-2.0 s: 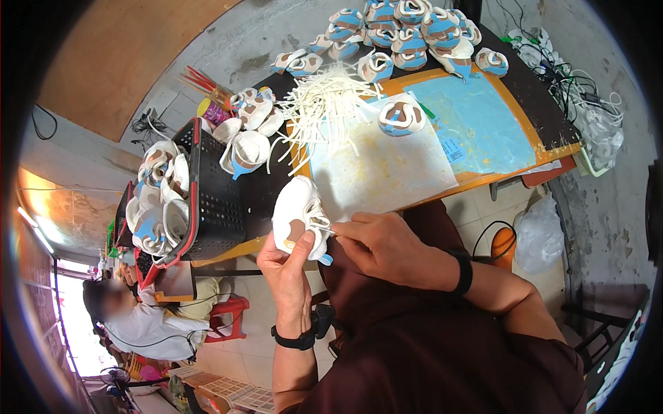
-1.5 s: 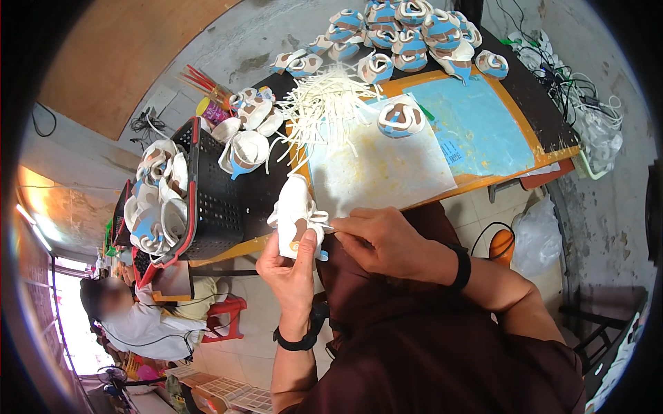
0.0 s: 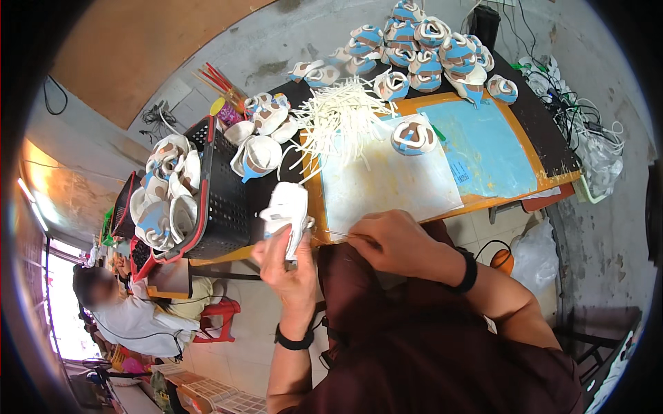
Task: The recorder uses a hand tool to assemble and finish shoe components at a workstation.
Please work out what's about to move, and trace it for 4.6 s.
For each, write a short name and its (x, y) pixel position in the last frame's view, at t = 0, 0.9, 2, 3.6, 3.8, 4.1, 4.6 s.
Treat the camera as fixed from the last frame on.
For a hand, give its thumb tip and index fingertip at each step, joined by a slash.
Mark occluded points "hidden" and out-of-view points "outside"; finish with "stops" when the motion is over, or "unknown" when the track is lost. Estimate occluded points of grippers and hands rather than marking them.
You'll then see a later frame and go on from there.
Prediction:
white, brown and blue shoe upper: (287, 213) (330, 225) (318, 224) (328, 225) (328, 225) (319, 222) (321, 223)
left hand: (303, 236)/(297, 228) (338, 264)/(346, 255) (311, 233)/(313, 225) (328, 232)/(330, 227) (328, 232)/(328, 227) (318, 230)/(317, 223) unknown
right hand: (353, 241)/(354, 235) (361, 229)/(352, 231) (358, 239)/(364, 240) (359, 244)/(371, 249) (363, 244)/(368, 248) (366, 244)/(354, 238) (362, 243)/(348, 234)

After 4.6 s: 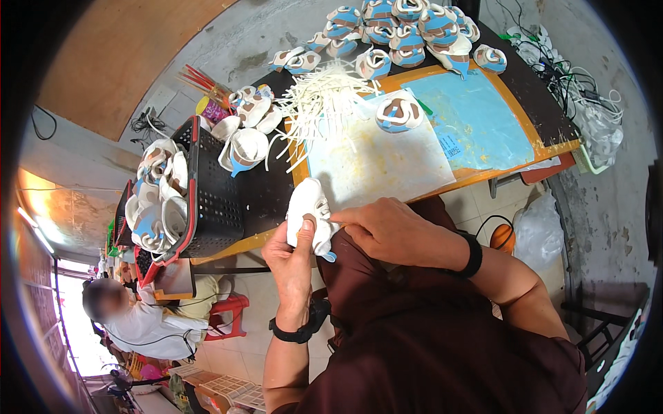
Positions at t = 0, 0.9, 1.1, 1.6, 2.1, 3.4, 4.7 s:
white, brown and blue shoe upper: (307, 210) (310, 211) (310, 211) (326, 214) (329, 215) (318, 224) (295, 216)
awl with orange wooden handle: (341, 226) (341, 226) (341, 226) hidden hidden (340, 208) (331, 231)
right hand: (349, 228)/(335, 220) (350, 228)/(336, 220) (349, 227)/(335, 220) (347, 225)/(351, 228) (354, 232)/(360, 233) (337, 216)/(341, 204) (339, 235)/(348, 239)

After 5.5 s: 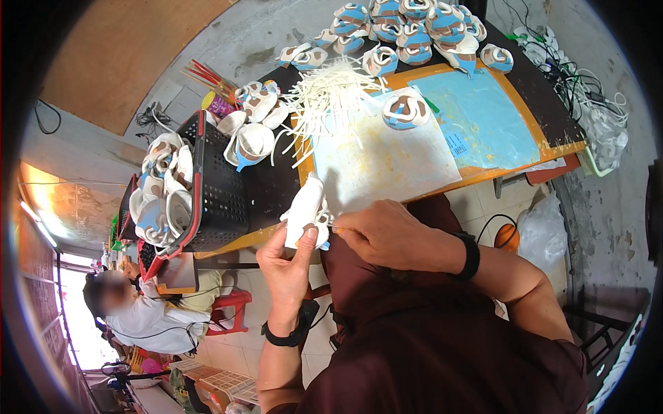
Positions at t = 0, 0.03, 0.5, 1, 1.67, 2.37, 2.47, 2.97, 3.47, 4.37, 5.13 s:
white, brown and blue shoe upper: (307, 210) (308, 210) (316, 213) (310, 211) (310, 215) (308, 213) (309, 212) (310, 213) (319, 216) (327, 215) (326, 219)
left hand: (314, 231)/(308, 218) (317, 231)/(310, 219) (328, 230)/(317, 221) (320, 223)/(314, 219) (308, 222)/(307, 213) (313, 223)/(311, 216) (313, 223)/(311, 216) (315, 225)/(310, 215) (320, 224)/(319, 215) (327, 223)/(326, 214) (326, 226)/(325, 217)
right hand: (345, 232)/(356, 237) (345, 232)/(355, 236) (346, 232)/(353, 235) (347, 233)/(333, 220) (348, 230)/(328, 220) (348, 232)/(335, 224) (348, 232)/(335, 224) (350, 229)/(337, 220) (353, 228)/(340, 224) (356, 231)/(351, 229) (348, 232)/(352, 233)

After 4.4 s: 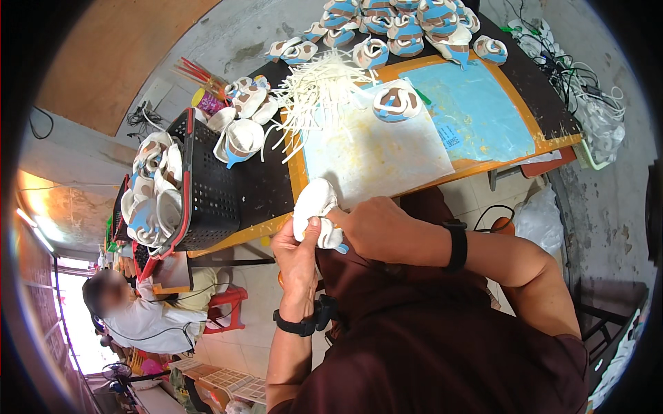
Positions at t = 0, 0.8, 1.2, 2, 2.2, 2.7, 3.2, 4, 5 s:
white, brown and blue shoe upper: (317, 211) (316, 214) (314, 225) (316, 228) (316, 229) (311, 212) (291, 212) (307, 213) (313, 210)
awl with orange wooden handle: hidden hidden (343, 226) (350, 225) (350, 226) (355, 211) (330, 226) hidden hidden
left hand: (317, 219)/(316, 210) (316, 222)/(315, 213) (300, 232)/(308, 218) (319, 237)/(320, 223) (320, 238)/(320, 223) (305, 229)/(310, 214) (302, 230)/(298, 221) (312, 232)/(309, 223) (313, 230)/(307, 210)
right hand: (346, 226)/(342, 225) (338, 228)/(342, 229) (347, 233)/(336, 232) (339, 234)/(354, 238) (339, 235)/(360, 236) (337, 223)/(342, 229) (334, 231)/(337, 229) (337, 230)/(349, 234) (326, 232)/(340, 243)

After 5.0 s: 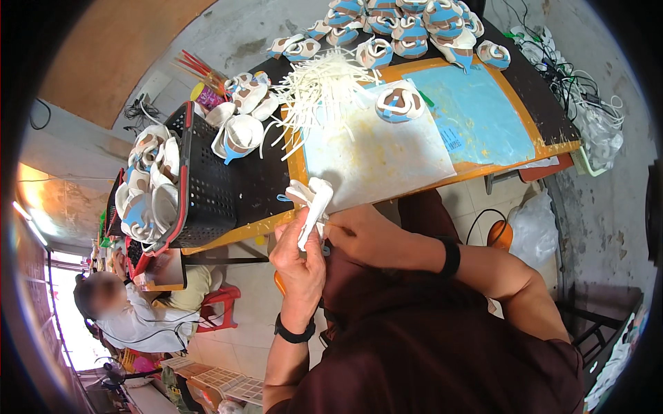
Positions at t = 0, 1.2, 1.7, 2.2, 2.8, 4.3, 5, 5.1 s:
white, brown and blue shoe upper: (313, 209) (311, 216) (321, 225) (325, 241) (329, 230) (323, 198) (322, 189) (320, 187)
left hand: (312, 230)/(306, 209) (293, 225)/(302, 210) (301, 241)/(315, 237) (310, 243)/(317, 219) (316, 245)/(317, 234) (325, 229)/(323, 220) (309, 215)/(287, 188) (309, 216)/(286, 182)
right hand: (326, 232)/(340, 244) (332, 195)/(342, 190) (325, 202)/(342, 187) (324, 214)/(342, 195) (331, 199)/(347, 184) (340, 203)/(344, 194) (342, 183)/(345, 178) (340, 180)/(342, 174)

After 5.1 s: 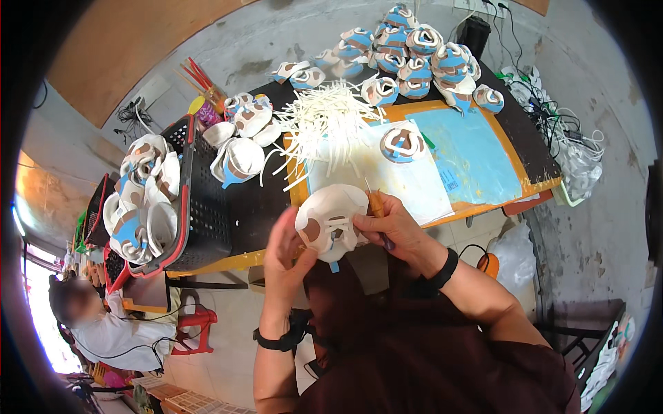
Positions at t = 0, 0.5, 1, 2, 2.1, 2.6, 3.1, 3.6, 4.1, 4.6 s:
white, brown and blue shoe upper: (331, 220) (349, 211) (339, 213) (340, 214) (340, 213) (344, 207) stops
awl with orange wooden handle: (375, 203) (370, 197) (351, 195) hidden hidden hidden hidden hidden hidden hidden
left hand: (319, 248)/(297, 213) (352, 244)/(361, 231) (350, 246)/(350, 234) (330, 234)/(331, 219) (326, 226)/(328, 209) (335, 205)/(339, 193) (340, 201)/(338, 196) (337, 197)/(334, 193) (329, 198)/(328, 193) (334, 193)/(329, 193)
right hand: (353, 215)/(353, 209) (358, 201)/(358, 198) (351, 208)/(356, 203) (372, 230)/(371, 228) (369, 228)/(369, 226) (363, 229)/(357, 225) (368, 223)/(358, 228) (368, 221)/(356, 222) (369, 219)/(358, 218) (363, 218)/(353, 208)

